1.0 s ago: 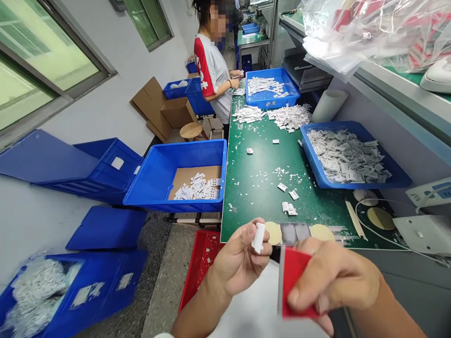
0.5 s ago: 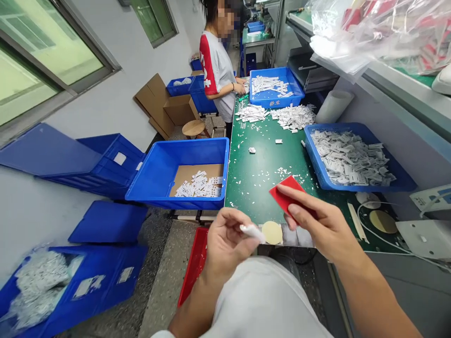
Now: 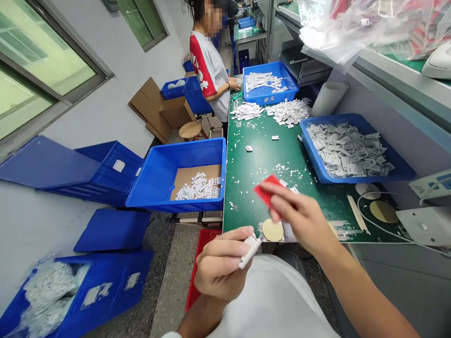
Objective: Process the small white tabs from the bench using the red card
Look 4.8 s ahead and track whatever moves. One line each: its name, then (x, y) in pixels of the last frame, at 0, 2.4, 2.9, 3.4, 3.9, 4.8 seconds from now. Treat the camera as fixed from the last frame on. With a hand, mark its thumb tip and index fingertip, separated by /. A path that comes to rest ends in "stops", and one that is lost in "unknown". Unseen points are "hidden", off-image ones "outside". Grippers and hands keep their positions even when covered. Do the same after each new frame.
red card: (271, 192) (273, 198) (279, 197) (290, 201) (278, 204) (310, 201)
small white tab: hidden (253, 232) (252, 234) (260, 241) (268, 248) (277, 232)
right hand: (277, 214)/(262, 197) (280, 215)/(262, 201) (275, 213)/(263, 205) (286, 213)/(272, 203) (276, 213)/(262, 207) (303, 226)/(287, 216)

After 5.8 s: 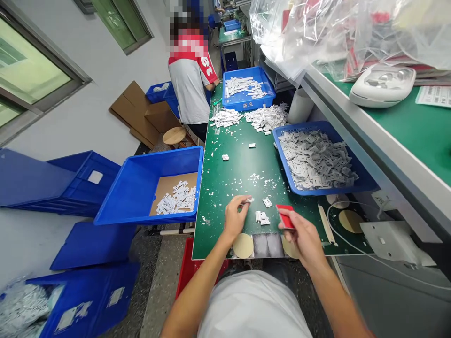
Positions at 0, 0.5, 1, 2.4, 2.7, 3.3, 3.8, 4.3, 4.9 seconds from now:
red card: (286, 216) (234, 234) (197, 268) (188, 238) (171, 288) (186, 255) (176, 274) (185, 269) (200, 245)
small white tab: (249, 200) (220, 238) (181, 283) (175, 274) (168, 300) (173, 287) (161, 308) (156, 289) (158, 286)
left hand: (249, 204)/(254, 199) (217, 248)/(219, 237) (153, 275)/(163, 270) (168, 268)/(186, 264) (161, 277)/(180, 265) (162, 281)/(178, 269) (150, 309)/(169, 293) (152, 293)/(155, 282) (153, 293)/(154, 288)
right hand: (290, 211)/(279, 209) (225, 246)/(221, 240) (193, 280)/(187, 275) (188, 282)/(157, 272) (186, 264)/(169, 249) (178, 268)/(171, 260) (176, 257)/(178, 245) (184, 288)/(173, 273) (195, 247)/(189, 240)

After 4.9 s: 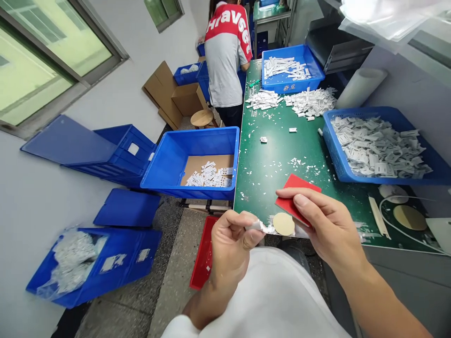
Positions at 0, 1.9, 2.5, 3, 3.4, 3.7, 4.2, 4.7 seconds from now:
red card: (298, 198) (293, 192) (313, 196) (272, 216) (291, 215) (303, 206) (297, 274) (327, 206)
small white tab: (259, 227) (253, 231) (255, 218) (254, 232) (262, 222) (263, 225) (266, 216) (312, 206)
left hand: (260, 231)/(250, 230) (256, 234)/(220, 240) (259, 221)/(240, 213) (255, 232)/(229, 229) (255, 218)/(251, 221) (257, 218)/(266, 208) (264, 209)/(269, 208) (292, 200)/(294, 191)
right hand: (294, 199)/(279, 195) (284, 195)/(274, 183) (308, 203)/(295, 194) (283, 204)/(273, 184) (270, 236)/(264, 220) (298, 213)/(282, 203) (304, 264)/(280, 267) (321, 202)/(314, 201)

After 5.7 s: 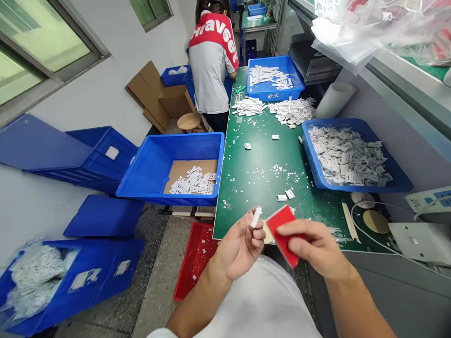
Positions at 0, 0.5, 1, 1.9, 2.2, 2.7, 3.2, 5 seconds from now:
red card: (285, 235) (286, 209) (264, 251) (254, 241) (267, 197) (273, 206) (276, 231) (273, 212)
small white tab: (256, 218) (243, 237) (247, 255) (235, 260) (240, 256) (235, 275) (232, 252) (231, 252)
left hand: (253, 214)/(259, 211) (238, 235)/(243, 223) (238, 253)/(237, 242) (238, 263)/(231, 257) (236, 263)/(230, 256) (231, 268)/(224, 261) (236, 260)/(224, 252) (228, 262)/(214, 272)
right hand: (287, 242)/(278, 231) (278, 223)/(268, 206) (262, 225)/(249, 211) (256, 257)/(240, 249) (247, 233)/(238, 219) (254, 212)/(247, 200) (272, 249)/(256, 242) (265, 227)/(253, 215)

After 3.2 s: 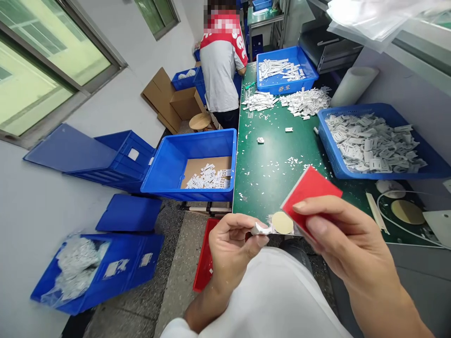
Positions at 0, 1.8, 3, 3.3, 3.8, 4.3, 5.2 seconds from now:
red card: (311, 201) (302, 189) (276, 186) (276, 198) (292, 204) (294, 189) (282, 240)
small white tab: (262, 229) (261, 230) (275, 249) (272, 261) (272, 243) (259, 233) (256, 222)
left hand: (266, 236)/(255, 229) (258, 239)/(247, 246) (268, 259)/(260, 247) (264, 259)/(257, 245) (267, 245)/(260, 236) (255, 241)/(254, 242) (260, 247)/(241, 269)
right hand: (307, 218)/(291, 212) (295, 203)/(281, 194) (282, 213)/(264, 217) (272, 195)/(259, 199) (295, 208)/(275, 203) (293, 198)/(279, 189) (276, 205)/(270, 189)

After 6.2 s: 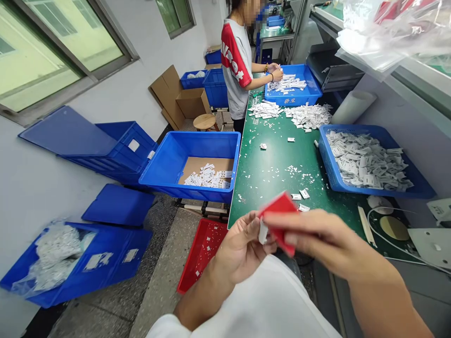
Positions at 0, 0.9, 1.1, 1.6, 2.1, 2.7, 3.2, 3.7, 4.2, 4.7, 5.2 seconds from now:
red card: (280, 221) (292, 217) (299, 222) (288, 210) (296, 195) (352, 193) (325, 203) (299, 231) (314, 211) (294, 177) (309, 186)
small white tab: (264, 231) (243, 222) (247, 209) (256, 218) (266, 226) (353, 189) hidden hidden hidden hidden hidden
small white tab: (296, 196) (296, 196) hidden hidden hidden (301, 195) (289, 191) (283, 198) (273, 212) (284, 228) (268, 230)
left hand: (259, 222)/(264, 221) (241, 229)/(241, 203) (242, 208)/(244, 203) unknown
right hand: (296, 243)/(271, 225) (294, 220)/(276, 206) (299, 227)/(282, 215) (293, 242)/(273, 224) (294, 208)/(280, 197) (359, 188)/(341, 194) (328, 203)/(318, 194) (301, 204)/(289, 188) (320, 213)/(306, 206) (293, 193)/(276, 188) (315, 191)/(301, 186)

